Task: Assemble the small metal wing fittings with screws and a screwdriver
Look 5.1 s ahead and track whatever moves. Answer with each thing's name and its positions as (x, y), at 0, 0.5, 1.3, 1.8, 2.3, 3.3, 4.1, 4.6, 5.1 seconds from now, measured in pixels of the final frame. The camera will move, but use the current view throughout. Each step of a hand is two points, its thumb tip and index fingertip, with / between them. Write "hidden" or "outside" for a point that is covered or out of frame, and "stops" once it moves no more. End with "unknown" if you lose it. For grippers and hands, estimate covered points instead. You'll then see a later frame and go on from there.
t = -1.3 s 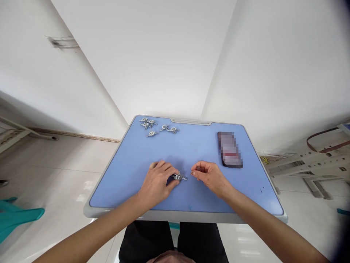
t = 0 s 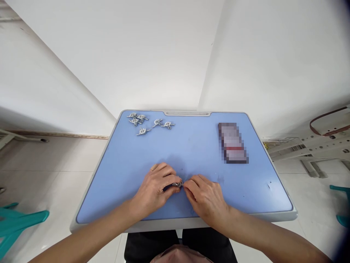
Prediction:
small screw: hidden hidden hidden (207, 172) (179, 182) (172, 185) hidden hidden hidden
left hand: (179, 183)/(181, 183) (178, 183)/(182, 185) (179, 184)/(178, 179) (180, 184)/(181, 176) (178, 180)/(179, 180) (177, 179)/(178, 181) (178, 180)/(177, 183) (178, 179)/(176, 184) (178, 180)/(179, 181)
right hand: (187, 186)/(186, 191) (186, 185)/(185, 189) (188, 177)/(185, 179) (202, 173)/(196, 169) (185, 180)/(182, 182) (178, 183)/(177, 185) (184, 176)/(178, 184) (176, 186)/(172, 185) (190, 177)/(178, 184)

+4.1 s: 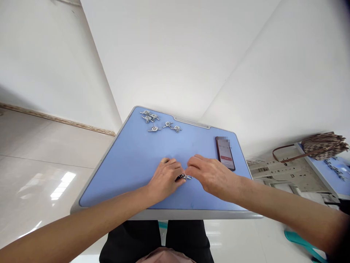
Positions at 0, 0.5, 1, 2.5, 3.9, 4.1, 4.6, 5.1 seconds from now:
right hand: (196, 171)/(190, 177) (188, 178)/(184, 178) (199, 173)/(189, 178) (191, 182)/(192, 185) (191, 183)/(191, 190) stops

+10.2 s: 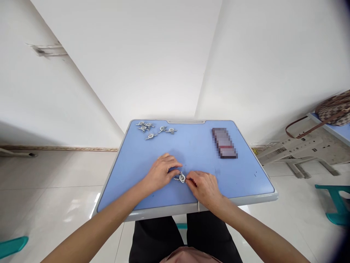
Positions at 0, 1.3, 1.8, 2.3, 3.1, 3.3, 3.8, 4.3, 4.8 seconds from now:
thin screwdriver: (199, 205) (195, 192) (192, 193) (191, 195) (187, 194) (186, 194) (183, 194) (186, 194) (190, 194)
left hand: (178, 170)/(182, 169) (181, 173)/(182, 174) (179, 170)/(180, 174) (180, 175)/(181, 177) (174, 176)/(175, 178) (174, 177)/(175, 179) (176, 174)/(177, 177) (170, 173)/(172, 175) (169, 173)/(169, 175)
right hand: (188, 178)/(188, 181) (185, 171)/(184, 168) (184, 171)/(183, 169) (186, 173)/(184, 171) (182, 176)/(179, 176) (182, 178)/(180, 178) (182, 176)/(180, 178) (183, 177)/(181, 177) (180, 180)/(178, 172)

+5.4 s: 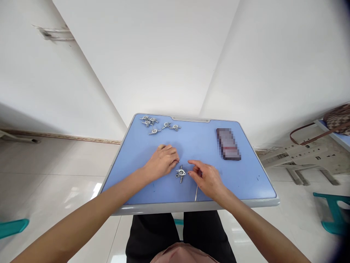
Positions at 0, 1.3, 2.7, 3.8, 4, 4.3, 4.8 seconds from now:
small metal wing fitting: (181, 172) (179, 175) (177, 175) (178, 176) (178, 177) (176, 175) (173, 176)
thin screwdriver: (196, 192) (197, 195) (196, 196) (193, 197) (193, 197) (191, 196) (183, 193)
left hand: (176, 159)/(176, 163) (176, 176)/(175, 178) (176, 176)/(175, 175) (172, 175)/(178, 178) (174, 175)/(177, 175) (170, 177)/(174, 174) (171, 175)/(170, 179)
right hand: (190, 171)/(186, 163) (186, 174)/(187, 176) (183, 176)/(180, 174) (184, 175)/(185, 179) (183, 176)/(184, 179) (180, 177)/(180, 175) (176, 170)/(177, 175)

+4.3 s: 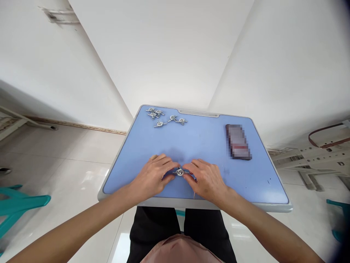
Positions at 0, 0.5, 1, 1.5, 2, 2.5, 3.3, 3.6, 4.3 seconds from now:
thin screwdriver: (194, 194) (187, 191) (201, 196) (195, 202) (200, 197) (201, 198) (205, 194) stops
left hand: (174, 173)/(178, 170) (174, 171)/(173, 175) (178, 173)/(180, 168) (177, 168)/(179, 173) (177, 170)/(178, 174) (179, 169)/(180, 175) (182, 166)/(181, 174) (184, 165)/(182, 175) (181, 178)/(177, 172)
right hand: (185, 173)/(184, 172) (181, 167)/(181, 171) (186, 174)/(187, 174) (189, 174)/(188, 180) (187, 172)/(188, 178) (187, 173)/(182, 169) (192, 171)/(188, 170) stops

